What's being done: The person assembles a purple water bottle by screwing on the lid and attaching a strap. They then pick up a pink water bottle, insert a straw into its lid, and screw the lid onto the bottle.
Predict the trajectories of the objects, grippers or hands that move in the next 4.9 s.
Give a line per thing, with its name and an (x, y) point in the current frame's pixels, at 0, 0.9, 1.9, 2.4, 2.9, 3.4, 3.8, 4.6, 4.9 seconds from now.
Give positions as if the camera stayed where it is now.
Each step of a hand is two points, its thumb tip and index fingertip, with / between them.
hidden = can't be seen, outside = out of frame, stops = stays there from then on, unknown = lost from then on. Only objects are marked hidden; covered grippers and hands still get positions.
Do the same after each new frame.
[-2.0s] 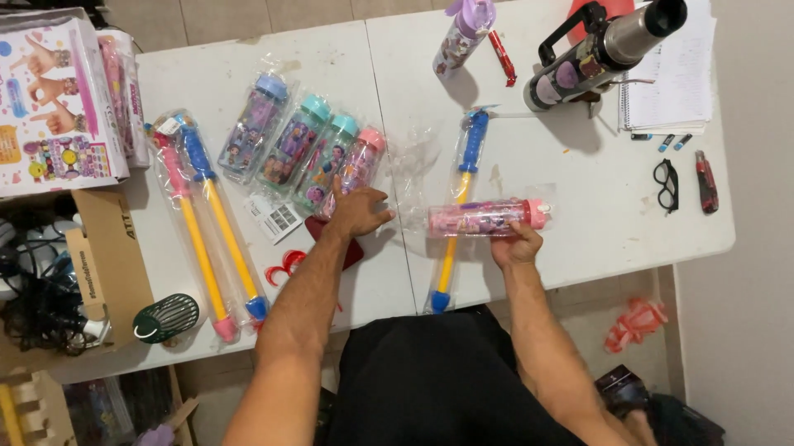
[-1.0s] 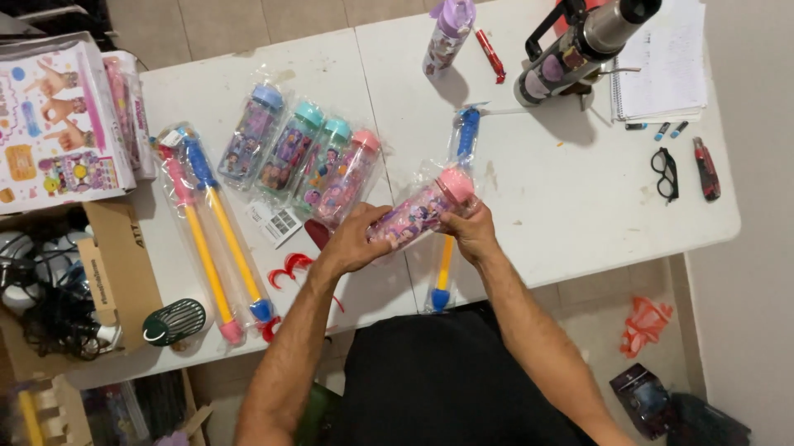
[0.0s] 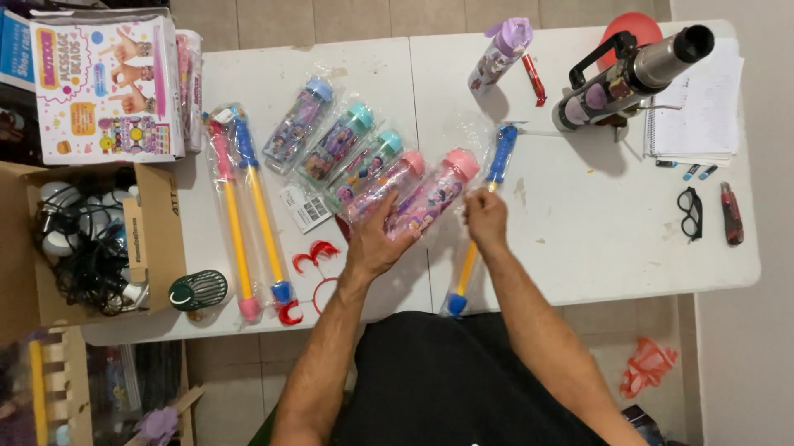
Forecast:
pink bottle body: (426, 202) (446, 267) (593, 284) (591, 315) (566, 266) (561, 258) stops
pink bottle lid: (462, 164) (479, 203) (639, 268) (635, 272) (586, 251) stops
purple bottle body: (493, 66) (493, 66) (493, 66) (493, 66) (493, 66) (493, 66) (493, 66) (565, 247) (581, 264)
purple bottle lid: (515, 33) (515, 33) (515, 33) (515, 33) (515, 33) (515, 33) (515, 33) (621, 168) (671, 245)
translucent straw: (541, 134) (541, 134) (541, 134) (541, 134) (541, 134) (541, 134) (542, 153) (702, 176) hidden
left hand: (417, 233)/(396, 190) (425, 286)/(450, 256) (590, 314)/(579, 260) (617, 334)/(588, 287) (581, 285)/(561, 248) (544, 278)/(546, 236) (510, 85)/(492, 41) (611, 174)/(624, 161) (699, 291)/(652, 210)
right hand: (469, 197)/(465, 204) (470, 208)/(472, 182) (641, 282)/(618, 239) (642, 288)/(620, 258) (583, 260)/(586, 239) (546, 138)/(547, 116) (552, 161)/(556, 161) (661, 182)/(658, 166) (666, 266)/(647, 232)

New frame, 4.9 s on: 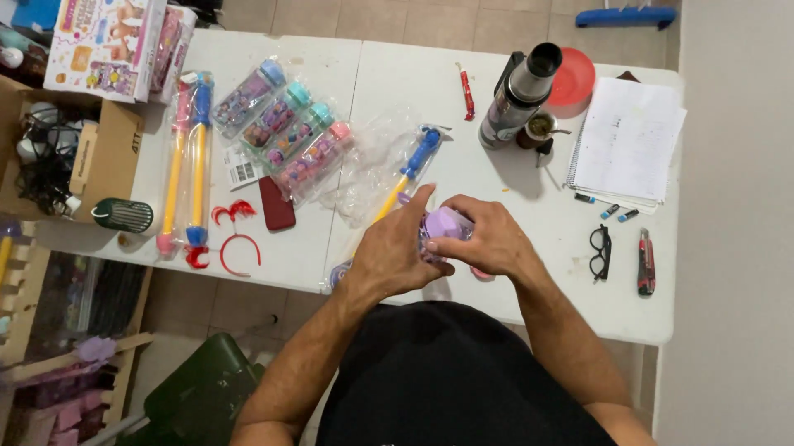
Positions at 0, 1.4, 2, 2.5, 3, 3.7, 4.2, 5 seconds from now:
purple bottle body: (403, 245) (406, 263) (421, 264) (425, 265) (403, 260) (416, 234) (441, 196) (447, 203)
purple bottle lid: (444, 225) (460, 251) (467, 248) (471, 255) (472, 244) (541, 225) (553, 252) (542, 254)
translucent straw: hidden hidden (503, 246) (499, 253) (490, 235) (518, 265) (524, 277) (522, 279)
left hand: (450, 269)/(429, 188) (440, 286)/(437, 239) (446, 293)/(443, 241) (451, 296)/(448, 242) (449, 278)/(446, 229) (433, 266)/(424, 211) (447, 219)/(439, 182) (448, 233)/(439, 184)
right hand: (428, 240)/(439, 214) (460, 268)/(464, 221) (480, 296)/(476, 206) (473, 275)/(458, 231) (458, 256)/(468, 234) (541, 225)/(530, 203) (585, 286)/(546, 224) (574, 284)/(535, 225)

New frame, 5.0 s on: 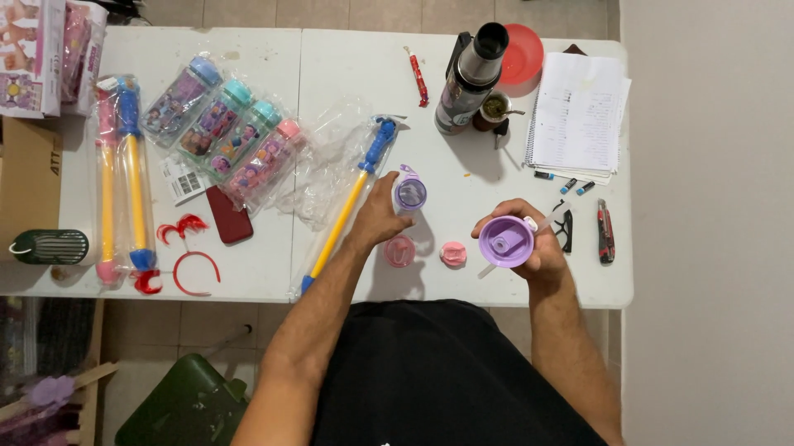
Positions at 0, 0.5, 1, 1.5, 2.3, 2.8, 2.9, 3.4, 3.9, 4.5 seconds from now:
purple bottle lid: (506, 242) (461, 244) (425, 237) (428, 247) (429, 264) (422, 253) (422, 254) (424, 249) (435, 240) (439, 245)
translucent straw: (489, 269) (500, 224) (593, 267) (561, 254) (560, 308) (551, 243) (540, 235) (545, 229) (578, 252) (579, 249)
left hand: (413, 226)/(397, 176) (483, 278)/(468, 210) (447, 262)/(432, 206) (445, 278)/(447, 210) (439, 309)/(455, 222) (437, 297)/(437, 217) (437, 297)/(436, 219) (432, 287)/(439, 218) (414, 247)/(454, 212) (414, 247)/(459, 220)
right hand: (540, 269)/(497, 212) (464, 248)/(454, 208) (664, 290)/(577, 253) (607, 266)/(537, 246) (552, 323)/(507, 298) (496, 253)/(492, 241) (491, 249)/(486, 238) (481, 244)/(472, 229) (514, 251)/(507, 234) (529, 255)/(514, 237)

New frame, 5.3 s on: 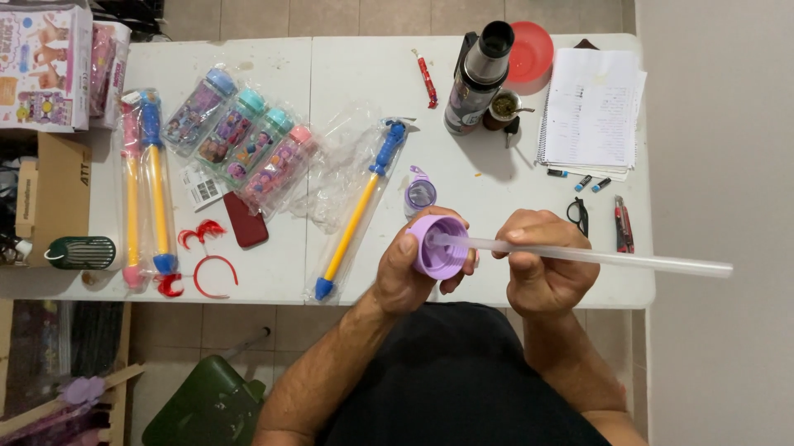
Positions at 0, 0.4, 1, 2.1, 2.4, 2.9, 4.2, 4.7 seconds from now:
purple bottle body: (419, 195) (419, 195) (419, 195) (419, 195) (418, 196) (418, 199) (345, 225) (269, 292)
purple bottle lid: (438, 247) (441, 247) (440, 246) (446, 227) (474, 198) (495, 187) (405, 212) (323, 276)
translucent straw: (583, 255) (585, 254) (585, 248) (486, 158) (463, 137) (446, 190) hidden hidden
left hand: (411, 238)/(468, 223) (420, 240)/(471, 228) (428, 257)/(461, 213) (470, 249)/(455, 195) (466, 257)/(447, 161) (413, 231)/(404, 184) (348, 247)/(354, 199) (293, 298)/(331, 278)
right hand: (519, 253)/(510, 240) (511, 252)/(500, 242) (509, 247)/(499, 236) (478, 244)/(499, 220) (443, 221)/(480, 174) (484, 197)/(501, 162) (406, 233)/(397, 178) (333, 294)/(296, 240)

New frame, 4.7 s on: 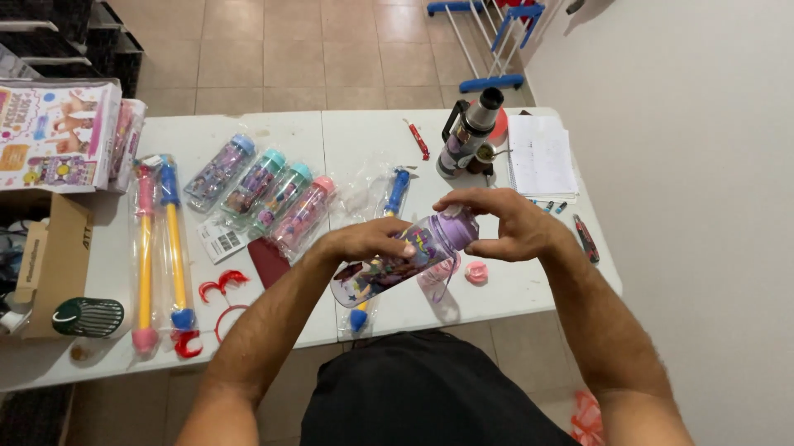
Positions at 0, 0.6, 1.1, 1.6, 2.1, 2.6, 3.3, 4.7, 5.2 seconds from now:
purple bottle body: (391, 264) (392, 235) (393, 241) (411, 220) (421, 222) (418, 249) (426, 258) (499, 200) (502, 194)
purple bottle lid: (457, 227) (442, 205) (448, 208) (446, 172) (456, 176) (453, 194) (456, 205) (511, 189) (516, 181)
left hand: (417, 262)/(429, 254) (419, 253)/(407, 209) (422, 256)/(419, 218) (419, 236)/(410, 177) (421, 267)/(398, 223) (411, 284)/(421, 252) (430, 296)/(414, 249) (446, 272)/(432, 236) (454, 280)/(441, 246)
right hand: (462, 243)/(437, 199) (461, 195)/(448, 168) (448, 215)/(453, 165) (439, 178)/(449, 148) (449, 180)/(458, 151) (450, 194)/(447, 166) (454, 205)/(448, 176) (514, 195)/(516, 173) (509, 193)/(520, 163)

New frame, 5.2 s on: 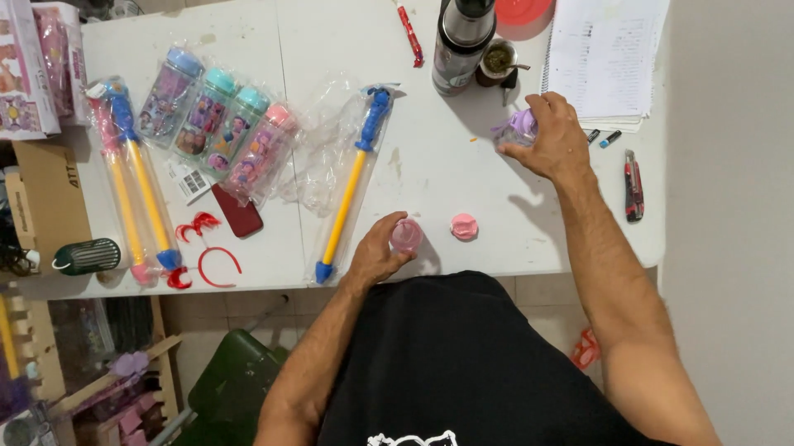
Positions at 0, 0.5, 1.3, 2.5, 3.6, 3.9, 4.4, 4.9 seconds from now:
pink bottle body: (406, 237) (389, 215) (412, 209) (401, 224) (466, 215) (569, 175) (506, 213) (472, 210)
purple bottle lid: (525, 123) (540, 120) stops
pink strap with ring: hidden hidden hidden hidden (337, 271) (310, 247) (403, 214) (407, 210)
left hand: (414, 258)/(404, 216) (359, 219)/(348, 196) (370, 201)/(375, 193) (335, 296)/(367, 263) (323, 277)/(309, 288) (291, 249)/(276, 264) (406, 229)/(401, 233) (409, 213)/(401, 213)
right hand: (501, 150)/(529, 101) (498, 176)/(517, 146) (368, 242)/(399, 191) (443, 197)/(455, 152) (520, 177)/(509, 162) (615, 202)/(581, 182) (495, 272)/(489, 229) (460, 265)/(459, 214)

